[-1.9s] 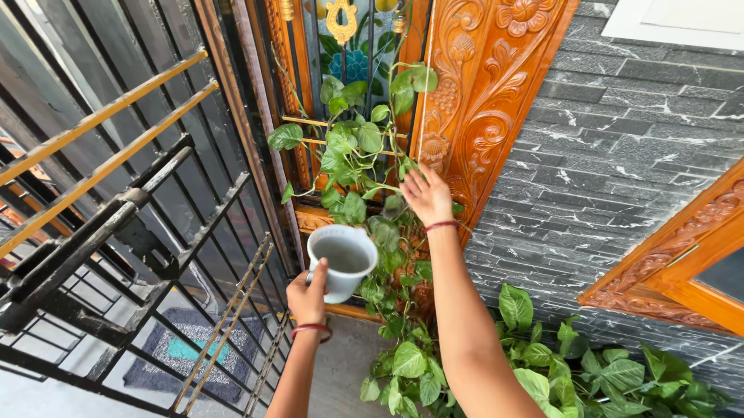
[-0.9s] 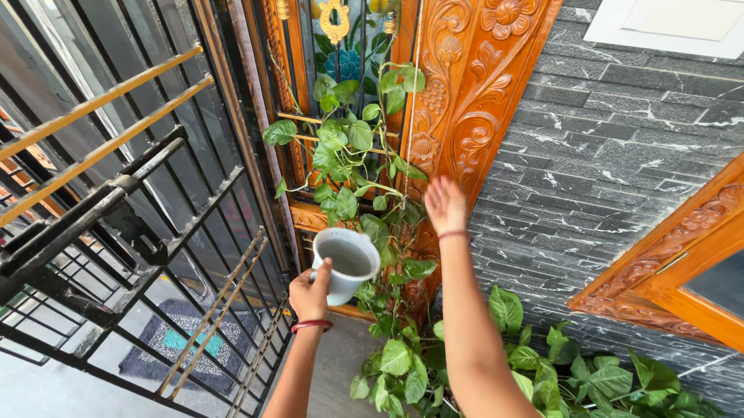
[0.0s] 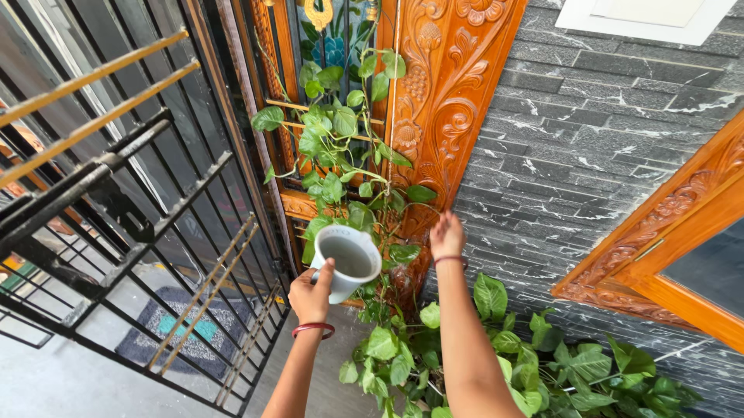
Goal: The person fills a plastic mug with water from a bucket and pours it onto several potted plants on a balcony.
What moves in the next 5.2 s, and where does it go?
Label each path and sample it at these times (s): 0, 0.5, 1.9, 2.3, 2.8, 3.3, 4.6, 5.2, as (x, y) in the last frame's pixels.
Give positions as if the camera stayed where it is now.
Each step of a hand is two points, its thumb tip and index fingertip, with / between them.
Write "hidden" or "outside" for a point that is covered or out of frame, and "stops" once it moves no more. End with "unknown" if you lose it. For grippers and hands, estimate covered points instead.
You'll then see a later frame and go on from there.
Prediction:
pale blue plastic mug: (345, 261) (399, 280) (352, 326) (402, 337) (405, 331) (473, 320) (485, 341) (442, 370)
left hand: (330, 262)/(329, 279) (396, 274)/(384, 282) (335, 327)/(331, 338) (422, 342)/(403, 348) (395, 331)/(382, 339) (485, 328)/(467, 331) (472, 346)/(465, 365) (483, 388)/(467, 399)
right hand: (454, 209)/(449, 209) (434, 255)/(426, 257) (479, 263)/(472, 266) (434, 315)/(422, 312) (517, 279)/(510, 278) (510, 297)/(490, 295) (564, 284)/(559, 283) (452, 335)/(435, 333)

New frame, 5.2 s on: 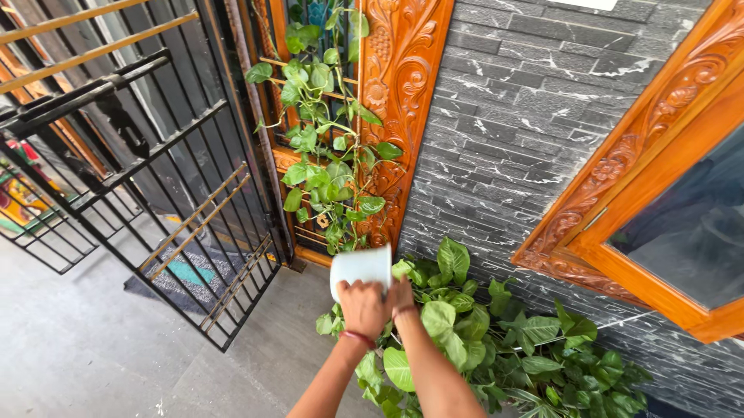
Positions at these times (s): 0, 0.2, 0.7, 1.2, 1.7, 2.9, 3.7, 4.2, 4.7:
pale blue plastic mug: (363, 271) (356, 244) (367, 283) (362, 211) (357, 276) outside outside outside outside
left hand: (393, 286)/(381, 296) (356, 259)/(344, 270) (391, 296)/(379, 306) (383, 234)/(367, 245) (341, 278)/(344, 301) outside outside outside outside
right hand: (395, 266)/(384, 266) (408, 217)/(401, 229) (429, 283)/(418, 288) (460, 187)/(458, 197) (421, 238)/(423, 240) outside outside outside outside

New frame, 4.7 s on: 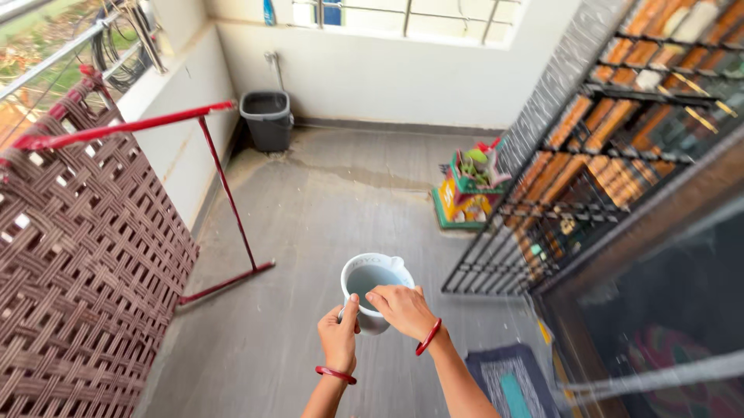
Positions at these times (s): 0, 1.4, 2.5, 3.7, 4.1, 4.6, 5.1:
pale blue plastic mug: (375, 289) (321, 89) (270, 35) (268, 95) (276, 107) (264, 97) (259, 45)
left hand: (352, 295)/(353, 323) (308, 96)/(312, 109) (263, 44)/(268, 53) (258, 90)/(241, 96) (256, 96)/(241, 102) (262, 91)/(246, 91) (250, 51)/(253, 58)
right hand: (370, 293)/(373, 300) (317, 82)/(320, 92) (273, 33)/(274, 32) (272, 100)/(274, 96) (275, 109)/(274, 108) (273, 101)/(272, 96) (268, 51)/(267, 45)

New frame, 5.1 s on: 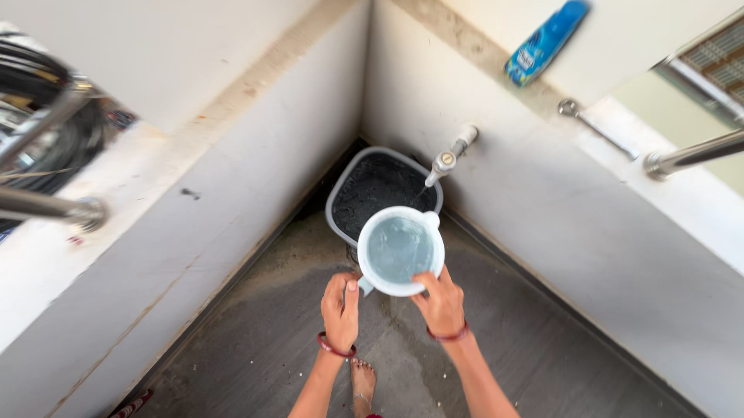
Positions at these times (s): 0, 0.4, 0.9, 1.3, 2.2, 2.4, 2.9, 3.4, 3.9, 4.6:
pale blue plastic mug: (400, 250) (364, 395) outside hidden hidden hidden hidden hidden hidden hidden
left hand: (353, 280)/(357, 281) outside outside unknown
right hand: (408, 290)/(416, 278) outside outside unknown

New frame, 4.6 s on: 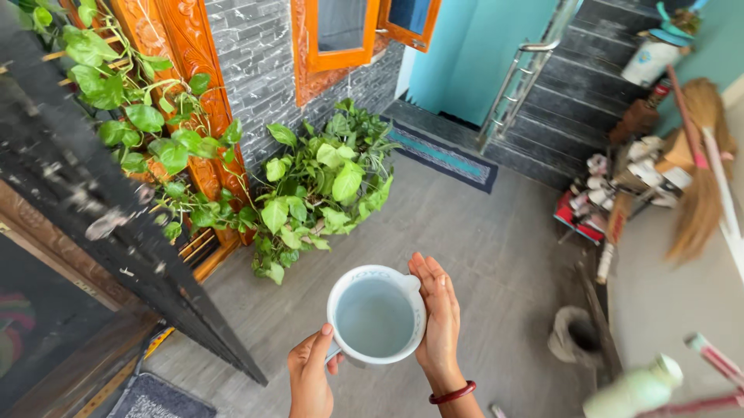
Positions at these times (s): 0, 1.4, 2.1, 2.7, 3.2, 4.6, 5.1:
pale blue plastic mug: (375, 316) (284, 147) (186, 80) (190, 95) (174, 91) (167, 116) (158, 111)
left hand: (326, 328)/(345, 342) (268, 170)/(279, 173) (180, 99)/(198, 110) (174, 91)/(176, 110) (158, 101)/(173, 112) (150, 114)/(152, 134) (143, 121)/(160, 134)
right hand: (443, 276)/(428, 258) (296, 102)/(279, 109) (157, 34)/(145, 31) (194, 106)/(187, 113) (160, 28)/(151, 39) (164, 125)/(161, 125) (176, 93)/(170, 96)

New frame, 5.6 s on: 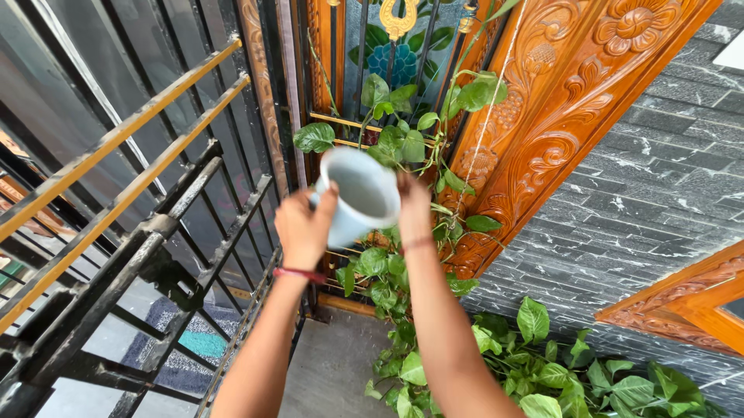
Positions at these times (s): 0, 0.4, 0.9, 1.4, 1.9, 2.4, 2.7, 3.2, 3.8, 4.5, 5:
pale blue plastic mug: (356, 197) (320, 209) (354, 270) (350, 253) (352, 242) (358, 241) (347, 244) (346, 241) (334, 244) (354, 254) (380, 270)
left hand: (334, 191)/(327, 208) (287, 204)/(293, 227) (331, 280)/(334, 293) (326, 263)/(330, 280) (333, 249)/(333, 264) (335, 248)/(339, 260) (323, 250)/(329, 264) (329, 251)/(326, 262) (311, 251)/(317, 267) (331, 259)/(333, 279) (362, 275)/(348, 276)
right hand: (410, 175)/(403, 175) (413, 165)/(403, 160) (366, 258)/(359, 259) (425, 69)/(422, 80) (377, 209)/(376, 209) (386, 124)/(383, 128) (415, 48)/(399, 73) (358, 230)/(356, 225) (366, 149)/(359, 151) (377, 150)/(370, 160) (376, 258)/(371, 259)

